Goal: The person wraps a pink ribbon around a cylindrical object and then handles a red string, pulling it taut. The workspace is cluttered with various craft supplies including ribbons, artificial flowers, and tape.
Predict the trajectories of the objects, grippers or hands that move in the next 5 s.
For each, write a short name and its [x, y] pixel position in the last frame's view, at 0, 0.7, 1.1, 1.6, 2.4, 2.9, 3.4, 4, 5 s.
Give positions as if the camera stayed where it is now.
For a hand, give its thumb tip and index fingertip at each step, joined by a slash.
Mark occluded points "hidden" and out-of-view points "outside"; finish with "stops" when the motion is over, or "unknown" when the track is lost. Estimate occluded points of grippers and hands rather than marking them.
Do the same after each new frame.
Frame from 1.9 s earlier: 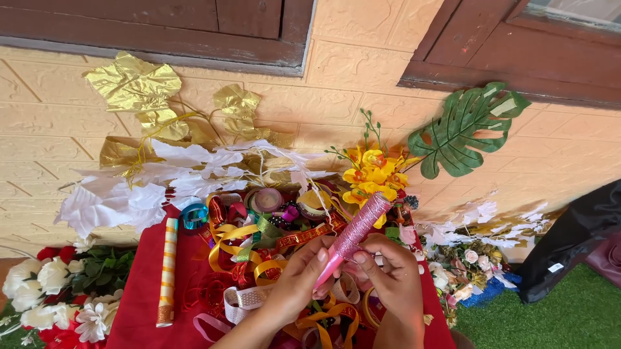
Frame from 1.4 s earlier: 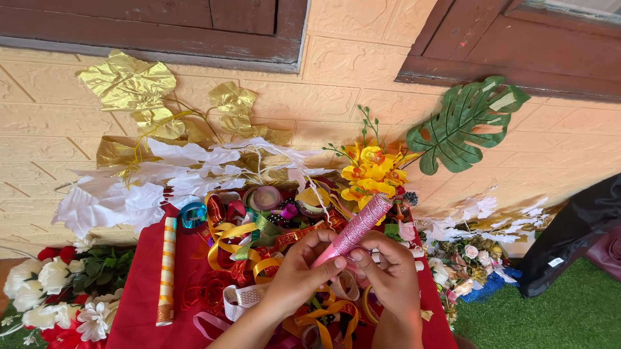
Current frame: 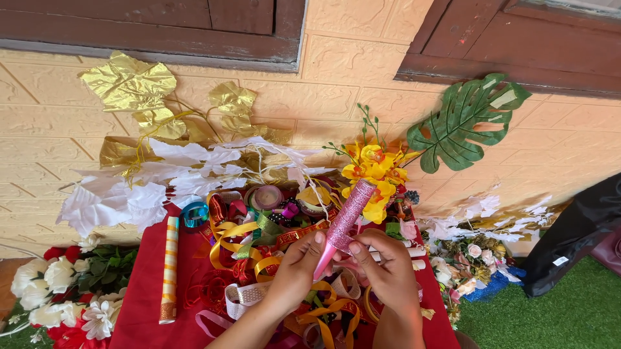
pink wrapped tube: [343, 227] [352, 227] [347, 221] [340, 220] [348, 236] [351, 234] [352, 228] [348, 227] [357, 236]
left hand: [322, 236]/[340, 251] [344, 254]/[342, 237] [333, 246]/[338, 234] [323, 244]/[330, 239] [325, 250]/[330, 257] [342, 258]/[328, 241] [341, 256]/[318, 230] [335, 254]/[307, 230] [333, 256]/[320, 236]
right hand: [352, 245]/[347, 252] [354, 247]/[350, 244] [356, 245]/[351, 249] [358, 250]/[346, 250] [355, 253]/[351, 264] [356, 260]/[354, 244] [354, 259]/[353, 253] [357, 260]/[355, 252] [355, 254]/[350, 242]

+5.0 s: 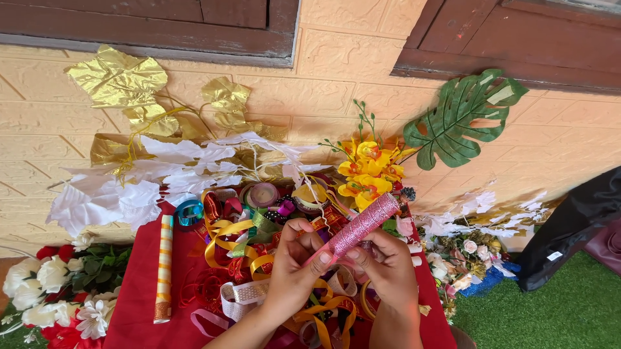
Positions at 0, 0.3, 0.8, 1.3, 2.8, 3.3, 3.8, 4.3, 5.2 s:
pink wrapped tube: [353, 233] [358, 237] [354, 230] [353, 226] [337, 232] [332, 227] [330, 224] stops
pink glitter ribbon: [352, 242] [354, 245] [350, 241] [351, 240] [341, 248] stops
left hand: [328, 253]/[316, 233] [330, 255]/[327, 223] [332, 251]/[332, 221] [332, 249]/[336, 265] [314, 241]/[330, 281] [309, 244]/[323, 278] [312, 240]/[324, 273] [315, 241]/[326, 272] [303, 236]/[325, 273]
right hand: [351, 250]/[346, 238] [350, 256]/[343, 237] [350, 251]/[338, 240] [352, 247]/[345, 234] [353, 244]/[353, 237] [354, 262]/[354, 256] [358, 264]/[355, 257] [358, 273]/[358, 264] [364, 261]/[365, 253]

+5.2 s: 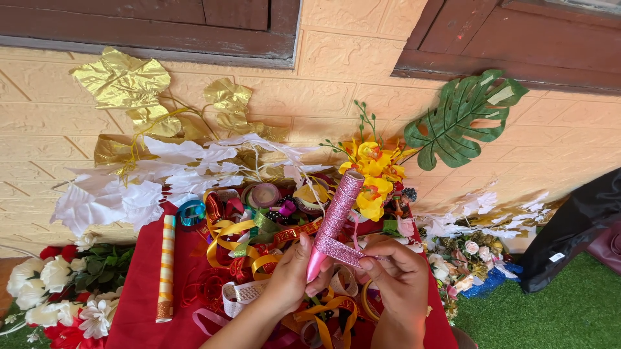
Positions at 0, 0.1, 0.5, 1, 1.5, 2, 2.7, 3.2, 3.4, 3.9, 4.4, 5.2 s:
pink wrapped tube: [333, 223] [332, 223] [341, 244] [359, 258] [380, 272] [377, 251] [356, 229] [360, 229] [361, 228] [356, 219] stops
pink glitter ribbon: [340, 252] [340, 252] [342, 262] [356, 263] [373, 275] [350, 253] [336, 241] [348, 239] [350, 238] [349, 246] [349, 231] [345, 236]
left hand: [303, 237]/[326, 274] [302, 237]/[324, 274] [311, 245]/[323, 298] [336, 259]/[358, 299] [353, 270]/[360, 303] [344, 264]/[346, 262] [331, 257]/[319, 242] [348, 265]/[326, 243] [346, 259]/[332, 246] [339, 243]/[334, 236] [338, 245]/[319, 235] [339, 254]/[326, 234]
right hand: [364, 261]/[365, 254] [364, 261]/[364, 254] [357, 259]/[354, 254] [348, 260]/[345, 260] [362, 267]/[358, 266] [359, 247]/[353, 224] [350, 263]/[349, 221] [350, 249]/[353, 221] [352, 250]/[352, 221] [365, 263]/[368, 243] [346, 242]/[349, 246] [340, 247]/[342, 252]

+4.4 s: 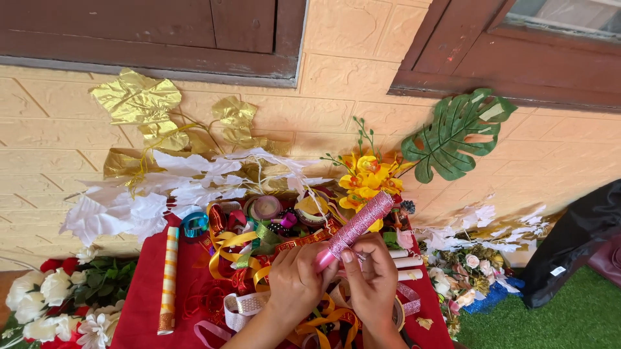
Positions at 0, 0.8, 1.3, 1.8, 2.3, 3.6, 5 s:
left hand: [338, 255]/[320, 245] [339, 263]/[327, 244] [339, 258]/[318, 236] [335, 253]/[323, 232] [336, 257]/[327, 231] [330, 255]/[345, 249] [341, 261]/[345, 252]

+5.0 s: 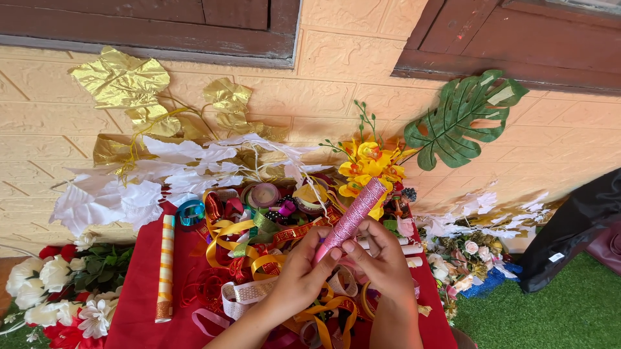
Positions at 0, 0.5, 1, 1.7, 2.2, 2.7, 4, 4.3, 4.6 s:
pink wrapped tube: [348, 223] [353, 224] [386, 264] [352, 268] [347, 279] [346, 280] [352, 232] [355, 230] [355, 228]
pink glitter ribbon: [345, 233] [348, 233] [391, 260] [350, 283] [342, 296] [343, 298] [351, 235] stops
left hand: [340, 252]/[345, 242] [339, 254]/[342, 261] [318, 257]/[360, 263] [327, 260]/[350, 251] [333, 266]/[348, 265] [337, 268]/[358, 263] [332, 251]/[349, 272] [336, 247]/[347, 266] [339, 248]/[337, 273]
right hand: [345, 243]/[345, 238] [347, 246]/[339, 230] [383, 267]/[373, 262] [344, 259]/[357, 269] [346, 279]/[353, 293] [346, 279]/[349, 296] [347, 250]/[340, 234] [352, 246]/[345, 228] [350, 245]/[341, 226]

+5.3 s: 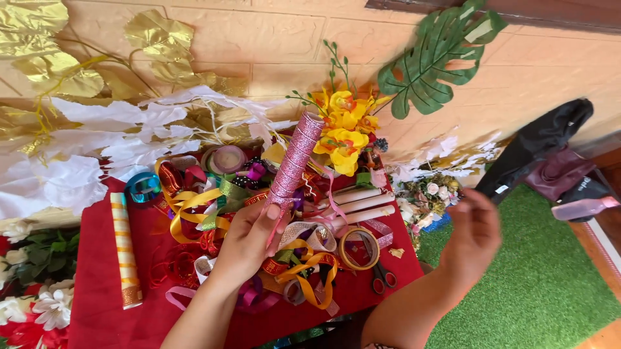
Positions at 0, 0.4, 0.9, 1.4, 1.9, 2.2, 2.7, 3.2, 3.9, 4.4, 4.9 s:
pink wrapped tube: [290, 176] [321, 183] [337, 197] [335, 192] [328, 190] [327, 192] [329, 192] [326, 192] stops
pink glitter ribbon: [289, 188] [318, 194] [331, 206] [329, 206] [328, 220] [328, 222] [325, 224] [318, 218] [317, 213] [316, 209] [315, 208]
left hand: [273, 208]/[279, 237] [299, 215]/[307, 246] [317, 228]/[323, 257] [319, 236]/[332, 240] [319, 229]/[309, 240] [317, 233]/[313, 236] [319, 232]/[310, 235] [315, 233]/[308, 236] [311, 236]/[304, 237] stops
right hand: [463, 204]/[468, 194] [388, 210]/[388, 202] [388, 210]/[388, 208] [394, 277]/[392, 273] [360, 241]/[356, 235] [364, 244]/[358, 240] [333, 236]/[331, 231] [323, 224]/[317, 220] [317, 223]/[313, 220] [313, 222]/[311, 216] [310, 221]/[310, 212]

